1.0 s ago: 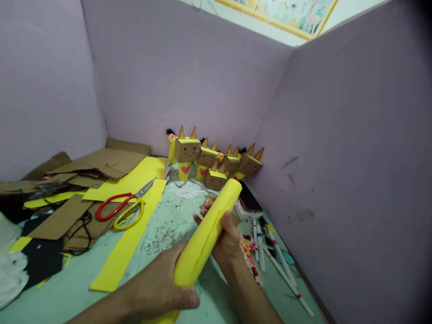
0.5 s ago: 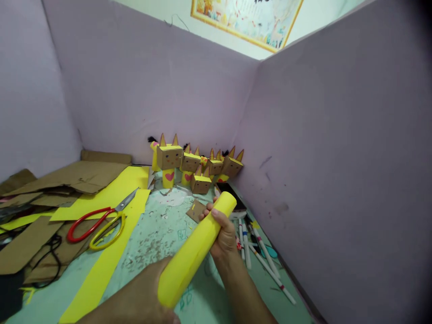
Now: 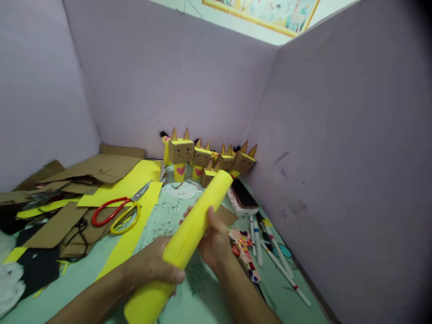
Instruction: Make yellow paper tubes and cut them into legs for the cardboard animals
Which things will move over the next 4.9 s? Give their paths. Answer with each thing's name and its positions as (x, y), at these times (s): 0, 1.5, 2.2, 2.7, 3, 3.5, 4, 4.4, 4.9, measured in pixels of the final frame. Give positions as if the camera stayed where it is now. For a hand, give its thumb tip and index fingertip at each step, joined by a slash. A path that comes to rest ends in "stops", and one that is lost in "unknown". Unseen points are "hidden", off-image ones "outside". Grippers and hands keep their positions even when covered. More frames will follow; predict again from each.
yellow paper tube: (186, 241) (216, 202) (221, 198) (219, 197) (216, 199) (215, 209) (198, 235) (204, 235) (227, 194)
scissors with red and yellow handles: (126, 207) (122, 197) (100, 197) (79, 201) (26, 188) (151, 226) (122, 213) (100, 204) (145, 237)
long yellow paper strip: (132, 234) (132, 234) (136, 210) (128, 219) (126, 206) stops
left hand: (187, 278)/(187, 264) (128, 201)/(113, 195) (110, 193)/(96, 195) (81, 198)/(75, 193) (66, 186)/(29, 169) (174, 239)/(164, 222) unknown
right hand: (212, 205)/(200, 206) (222, 201)/(212, 198) (218, 204)/(211, 198) (211, 208)/(208, 200) (211, 209)/(207, 201) (196, 227)/(202, 205) (200, 222)/(192, 258) (206, 213)/(194, 238) (199, 218)/(198, 204)

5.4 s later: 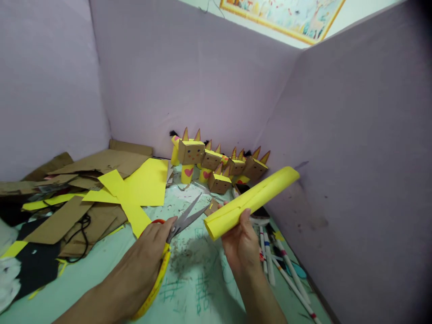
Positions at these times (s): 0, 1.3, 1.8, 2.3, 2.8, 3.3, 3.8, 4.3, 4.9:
yellow paper tube: (252, 202) (259, 190) (262, 190) (259, 191) (254, 190) (249, 189) (243, 195) (247, 193) (246, 209)
scissors with red and yellow handles: (169, 238) (171, 249) (172, 249) (171, 250) (171, 248) (171, 247) (171, 248) (171, 248) (175, 249)
left hand: (166, 249)/(178, 220) (159, 255)/(178, 230) (160, 254)/(178, 232) (158, 256)/(177, 235) (159, 255)/(176, 234) (159, 252)/(176, 230) (154, 256)/(174, 229) (159, 255)/(177, 231) (159, 255)/(177, 229)
right hand: (248, 205)/(231, 204) (239, 213)/(228, 202) (244, 212)/(231, 203) (233, 214)/(230, 200) (227, 217)/(224, 203) (214, 224)/(217, 209) (209, 228)/(214, 210) (210, 227)/(217, 208) (228, 223)/(225, 205)

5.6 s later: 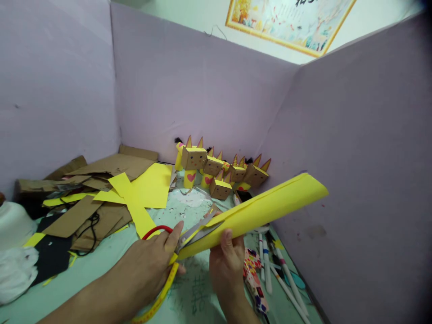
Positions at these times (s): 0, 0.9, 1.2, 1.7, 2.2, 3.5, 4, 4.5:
yellow paper tube: (250, 215) (242, 214) (246, 215) (243, 216) (243, 216) (243, 222) (238, 224) (239, 222)
scissors with red and yellow handles: (176, 247) (180, 242) (183, 240) (183, 243) (188, 237) (193, 244) (189, 245) (192, 242)
left hand: (174, 258)/(182, 224) (167, 252)/(183, 224) (172, 252)/(186, 224) (166, 251)/(184, 226) (178, 248)/(186, 229) (183, 251)/(188, 230) (181, 249)/(185, 240) (184, 250)/(187, 236)
right hand: (227, 227)/(228, 210) (216, 233)/(217, 215) (217, 235)/(220, 215) (216, 234)/(216, 215) (209, 239)/(216, 215) (232, 235)/(231, 212) (225, 237)/(222, 214) (223, 240)/(220, 216)

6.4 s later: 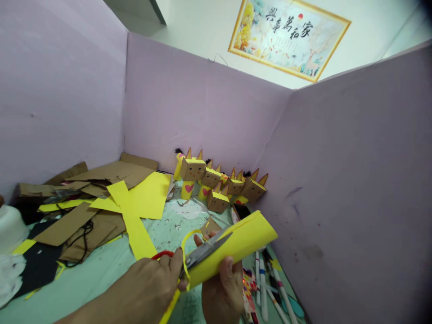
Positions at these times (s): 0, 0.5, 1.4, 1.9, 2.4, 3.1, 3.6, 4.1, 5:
yellow paper tube: (229, 248) (229, 247) (203, 272) (196, 266) (215, 265) (204, 269) (237, 245) (227, 241) (174, 218)
scissors with red and yellow handles: hidden (184, 265) (141, 246) (135, 248) stops
right hand: (230, 255)/(226, 231) (228, 253)/(225, 228) (231, 228)/(217, 223) (197, 247)/(195, 234) (224, 230)/(221, 226) (219, 227)/(216, 228) (237, 225)/(233, 226) (249, 226)/(236, 223) (225, 231)/(228, 218)

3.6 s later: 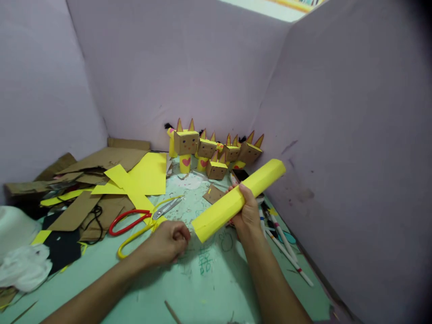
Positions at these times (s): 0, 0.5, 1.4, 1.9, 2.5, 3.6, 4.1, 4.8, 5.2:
yellow paper tube: (238, 201) (229, 200) (176, 188) (171, 191) (174, 192) (183, 243) (204, 233) (200, 226) (206, 219)
left hand: (187, 244)/(189, 240) (176, 215)/(172, 217) (129, 189)/(126, 179) (130, 189)/(126, 178) (132, 190)/(129, 176) (166, 210)/(166, 202) (152, 199)/(146, 205) (151, 199)/(155, 198) (149, 208)/(150, 216)
right hand: (236, 184)/(233, 187) (248, 184)/(236, 183) (226, 190)/(228, 180) (226, 188)/(225, 184) (223, 189)/(225, 186) (180, 245)/(171, 238) (196, 217)/(191, 226) (198, 224)/(190, 227) unknown

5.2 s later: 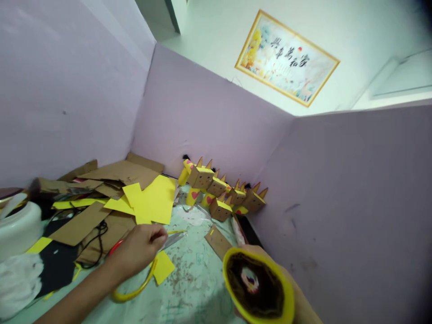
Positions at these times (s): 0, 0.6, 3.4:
yellow paper tube: (222, 268) (234, 257) (173, 230)
left hand: (165, 239)/(162, 248) (148, 255)/(151, 256) (166, 227)/(163, 221)

